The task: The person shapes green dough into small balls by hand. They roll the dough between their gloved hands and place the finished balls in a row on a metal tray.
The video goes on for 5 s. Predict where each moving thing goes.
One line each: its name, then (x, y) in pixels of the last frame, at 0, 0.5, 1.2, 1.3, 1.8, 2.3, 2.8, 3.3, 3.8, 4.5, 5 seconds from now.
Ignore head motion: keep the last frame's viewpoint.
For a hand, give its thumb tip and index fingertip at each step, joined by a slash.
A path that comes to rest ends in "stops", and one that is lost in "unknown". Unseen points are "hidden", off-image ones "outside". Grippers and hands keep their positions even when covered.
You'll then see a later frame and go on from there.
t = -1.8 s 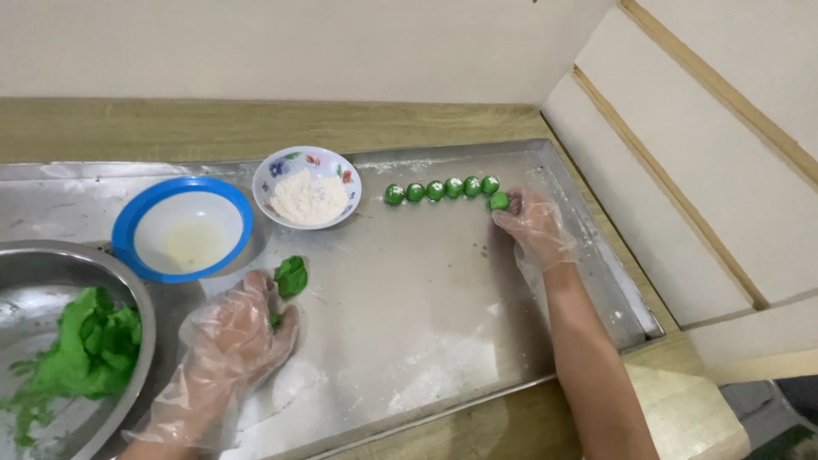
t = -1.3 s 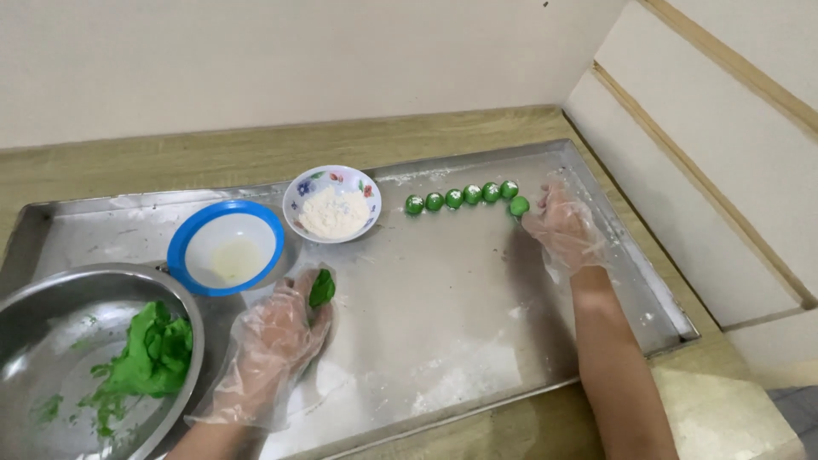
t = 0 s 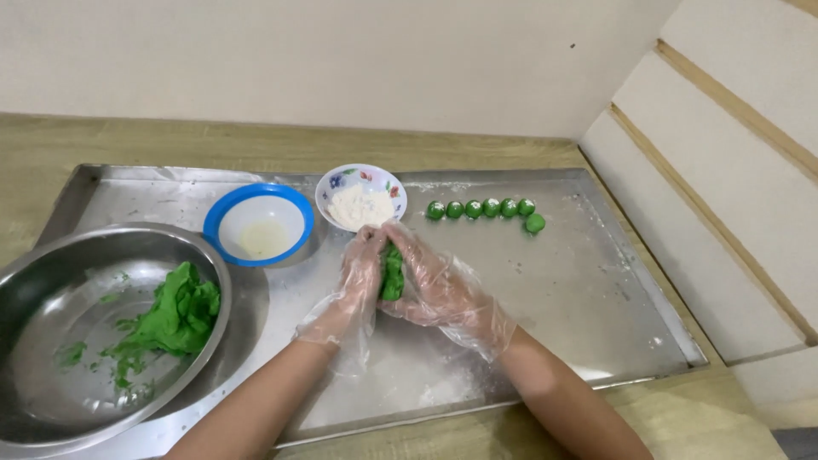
soft green dough lump: (391, 272) (392, 265) (392, 262) (395, 263) (394, 264) (379, 261) (383, 261) (442, 237) (469, 231) (397, 263) (399, 280)
left hand: (388, 233)/(389, 244) (420, 271)/(393, 262) (401, 263)/(389, 236) (423, 290)/(393, 231) (406, 283)/(399, 241) (396, 259)/(387, 251) (405, 234)/(383, 228) (381, 235)/(410, 234) (430, 294)/(412, 228) (422, 299)/(400, 227) (441, 310)/(424, 235)
right hand: (376, 305)/(377, 224) (390, 289)/(400, 275) (402, 259)/(406, 258) (402, 255)/(408, 257) (419, 256)/(407, 241) (426, 247)/(426, 232) (383, 295)/(387, 223) (422, 240)/(428, 209) (428, 225)/(451, 212) (422, 264)/(402, 242) (409, 261)/(408, 235)

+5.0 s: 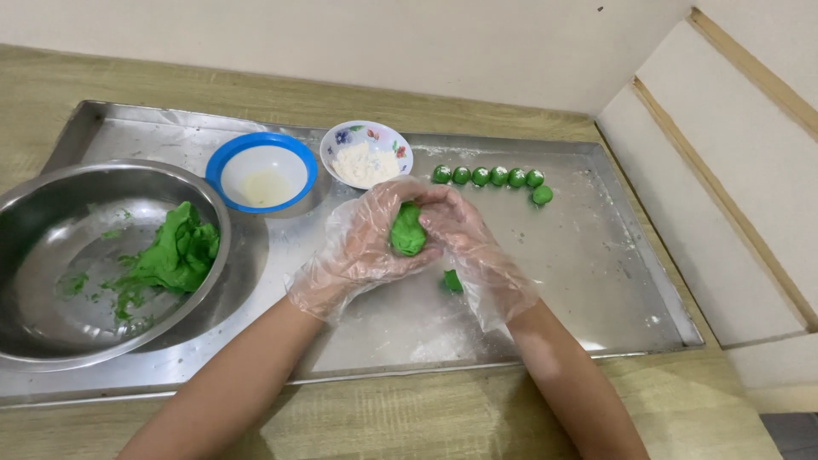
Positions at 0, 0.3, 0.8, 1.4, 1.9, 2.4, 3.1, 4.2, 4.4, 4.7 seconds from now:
soft green dough lump: (408, 230) (407, 228) (408, 234) (406, 235) (409, 215) (420, 219) (415, 229) (424, 216) (415, 214) (419, 210)
left hand: (448, 263)/(436, 187) (431, 273)/(422, 187) (435, 248)/(431, 205) (424, 239)/(413, 230) (425, 240)/(409, 198) (422, 236)/(420, 211) (418, 205)/(417, 210) (416, 198)/(409, 225) (409, 203)/(399, 214) (410, 210)/(409, 202)
right hand: (419, 217)/(420, 193) (416, 226)/(422, 194) (423, 224)/(420, 193) (430, 209)/(427, 192) (418, 217)/(424, 195) (411, 209)/(411, 221) (410, 219)/(412, 230) (406, 228)/(414, 195) (402, 230)/(412, 192) (412, 225)/(415, 191)

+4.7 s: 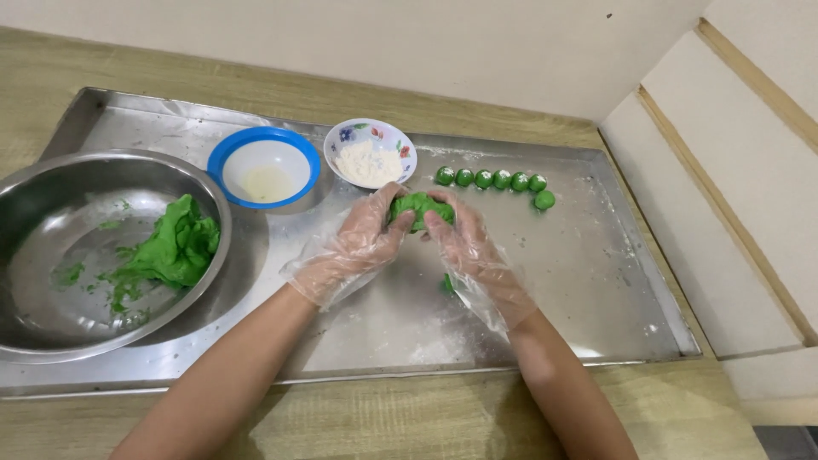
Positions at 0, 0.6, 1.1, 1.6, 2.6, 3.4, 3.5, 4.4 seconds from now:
soft green dough lump: (421, 211) (439, 220) (426, 212) (427, 215) (413, 221) (427, 246) (435, 253) (421, 256)
torn green dough piece: hidden hidden hidden hidden hidden hidden (416, 237) (363, 191)
left hand: (411, 211)/(411, 203) (418, 225)/(432, 216) (427, 232)/(415, 191) (421, 222)/(407, 219) (400, 193)/(397, 212) (422, 227)/(412, 223) (426, 233)/(412, 233) (381, 181)/(378, 182)
right hand: (413, 226)/(418, 192) (455, 190)/(453, 210) (436, 204)/(436, 192) (426, 202)/(426, 201) (401, 243)/(417, 186) (432, 239)/(424, 237) (429, 236)/(428, 244) (417, 249)/(426, 258)

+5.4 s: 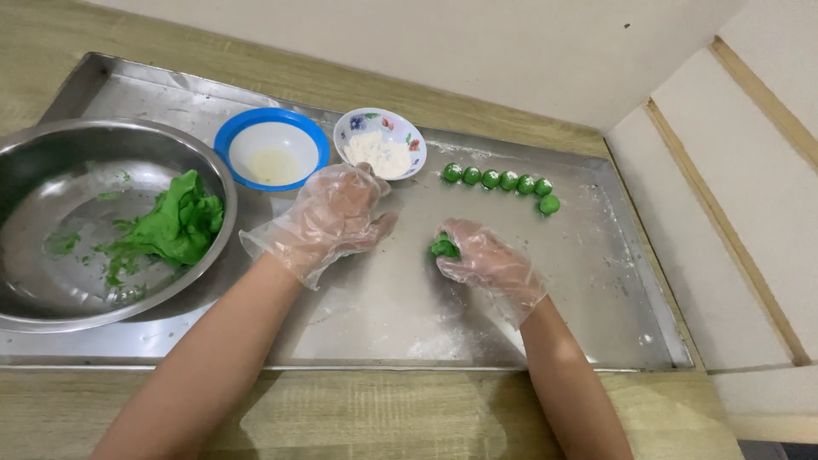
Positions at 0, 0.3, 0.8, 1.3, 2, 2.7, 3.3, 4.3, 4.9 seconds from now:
soft green dough lump: (444, 245) (435, 224) (424, 222) (424, 229) (429, 221) (424, 216) (425, 217) (430, 213) (434, 214)
left hand: (393, 216)/(369, 205) (441, 268)/(429, 207) (419, 251)/(399, 227) (431, 253)/(429, 210) (427, 229)/(429, 205) (424, 210)/(393, 226) (434, 209)/(411, 242) (430, 217)/(423, 220) (421, 227)/(418, 209)
right hand: (437, 266)/(435, 237) (423, 230)/(423, 204) (408, 243)/(421, 203) (414, 252)/(414, 218) (429, 236)/(428, 199) (412, 230)/(416, 206) (435, 223)/(438, 216) (431, 220)/(430, 218) (447, 210)/(434, 198)

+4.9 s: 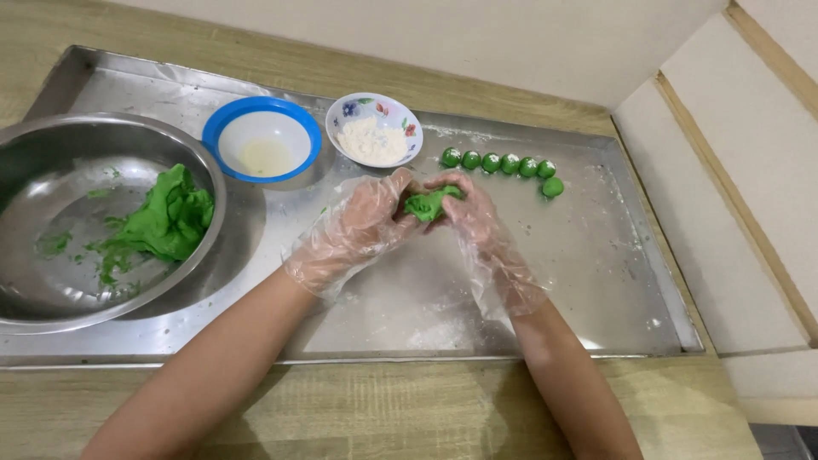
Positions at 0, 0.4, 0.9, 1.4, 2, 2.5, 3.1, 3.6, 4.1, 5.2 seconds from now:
soft green dough lump: (431, 203) (444, 206) (438, 214) (455, 211) (472, 218) (469, 207) (420, 221) (367, 177) (374, 187) hidden
left hand: (417, 217)/(413, 198) (412, 215)/(423, 194) (396, 203)/(409, 190) (391, 189)/(393, 182) (415, 208)/(406, 197) (458, 248)/(456, 175) (448, 234)/(446, 183) (403, 157)/(396, 165) (390, 170)/(391, 162) (394, 148)/(372, 202)
right hand: (444, 199)/(430, 186) (423, 232)/(437, 177) (421, 225)/(411, 189) (477, 170)/(436, 200) (465, 177)/(457, 179) (488, 169)/(454, 172) (428, 207)/(427, 212) (415, 216)/(409, 212) (422, 217)/(418, 209) (422, 220)/(423, 195)

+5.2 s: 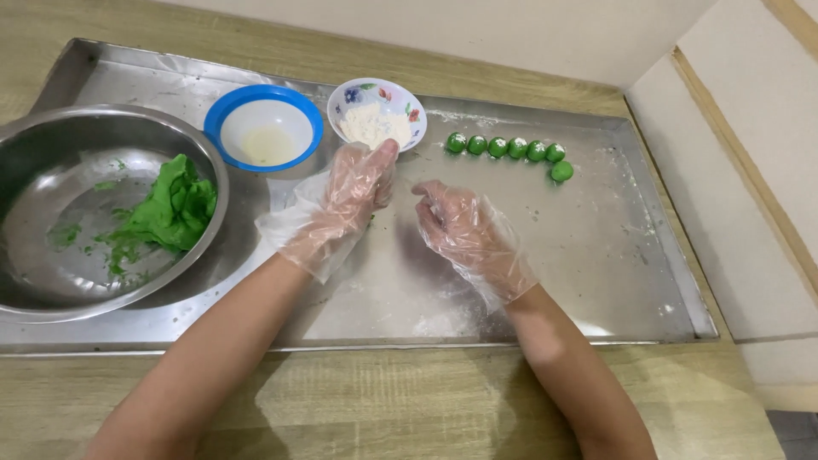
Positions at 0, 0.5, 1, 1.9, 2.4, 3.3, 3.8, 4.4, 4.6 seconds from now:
soft green dough lump: hidden (405, 197) (437, 211) (471, 197) (467, 184) (480, 174) (511, 174) (489, 178) (460, 188)
left hand: (395, 133)/(373, 189) (406, 157)/(424, 160) (427, 203)/(427, 169) (408, 172)/(418, 154) (418, 174)/(424, 153) (421, 184)/(425, 157) (423, 189)/(425, 159) (430, 191)/(431, 158) (433, 194)/(434, 160)
right hand: (424, 206)/(425, 180) (401, 221)/(402, 166) (407, 215)/(409, 164) (457, 198)/(449, 201) (476, 161)/(446, 161) (454, 171)/(455, 153) (504, 150)/(476, 161) (473, 164)/(474, 143) (466, 172)/(459, 157)

